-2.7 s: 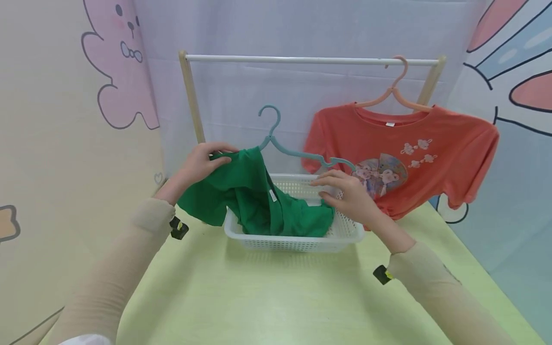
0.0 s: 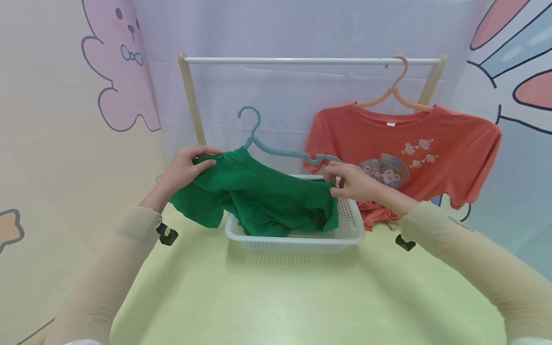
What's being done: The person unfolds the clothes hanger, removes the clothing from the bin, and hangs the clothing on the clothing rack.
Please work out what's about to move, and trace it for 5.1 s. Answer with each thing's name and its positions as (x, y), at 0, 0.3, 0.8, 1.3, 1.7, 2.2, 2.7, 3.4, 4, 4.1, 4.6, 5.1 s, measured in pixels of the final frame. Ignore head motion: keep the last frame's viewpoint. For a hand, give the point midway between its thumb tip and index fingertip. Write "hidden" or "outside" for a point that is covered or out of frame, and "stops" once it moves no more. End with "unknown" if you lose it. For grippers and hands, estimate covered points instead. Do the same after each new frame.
green T-shirt: (259, 195) (260, 193) (263, 193) (264, 191) (266, 194) (275, 195) (276, 194) (274, 178) (283, 187) (284, 188) (289, 189) (292, 190)
teal clothes hanger: (253, 137) (248, 135) (247, 140) (248, 139) (253, 144) (265, 142) (264, 134) (250, 109) (262, 122) (270, 123) (283, 124) (291, 125)
left hand: (217, 157) (216, 156) (214, 161) (215, 159) (217, 161) (226, 160) (227, 155) (216, 137) (227, 144) (233, 145) (244, 146) (235, 142)
right hand: (327, 187) (335, 180) (348, 177) (346, 168) (343, 168) (334, 145) (326, 146) (348, 134) (354, 136) (344, 138) (339, 145) (348, 145)

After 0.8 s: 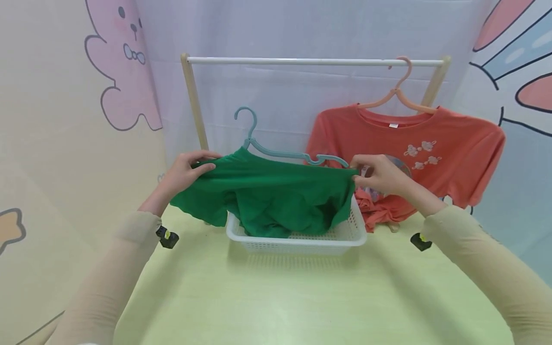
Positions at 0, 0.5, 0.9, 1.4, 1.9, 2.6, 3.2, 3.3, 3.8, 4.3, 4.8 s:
green T-shirt: (266, 194) (267, 192) (269, 194) (278, 196) (279, 194) (277, 178) (285, 187) (286, 188) (292, 189) (294, 191) (299, 182)
teal clothes hanger: (249, 140) (251, 139) (256, 145) (268, 142) (267, 135) (253, 109) (265, 122) (273, 123) (286, 125) (294, 125) (311, 117)
left hand: (217, 161) (217, 159) (220, 161) (229, 160) (230, 155) (219, 137) (230, 144) (236, 145) (247, 146) (238, 142) (230, 141)
right hand: (350, 178) (349, 169) (346, 169) (337, 146) (329, 147) (351, 135) (358, 137) (348, 139) (342, 146) (351, 147) (365, 142)

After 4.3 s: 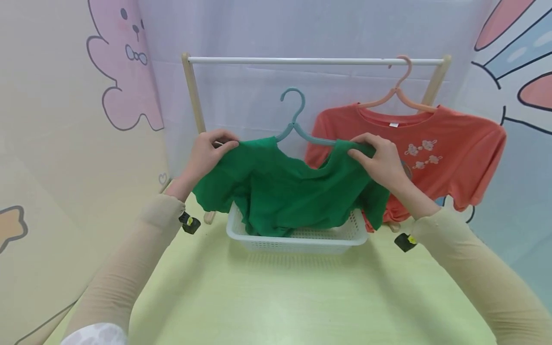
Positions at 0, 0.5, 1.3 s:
green T-shirt: (293, 190) (298, 181) (312, 159)
teal clothes hanger: (293, 125) (310, 116) (336, 78)
left hand: (237, 141) (229, 140) (224, 135)
right hand: (350, 146) (364, 141) (394, 107)

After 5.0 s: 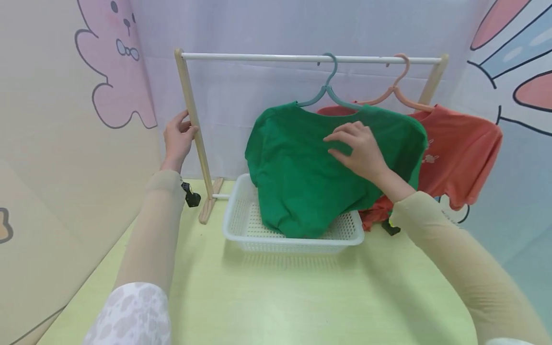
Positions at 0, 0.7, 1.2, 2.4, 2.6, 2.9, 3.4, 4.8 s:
green T-shirt: (323, 165) (323, 165) (324, 163) (323, 153) (324, 153) (325, 153) (325, 153) (329, 148)
right hand: (326, 145) (311, 205) (326, 218) (318, 144) (319, 141) (322, 153) (314, 165) (326, 140)

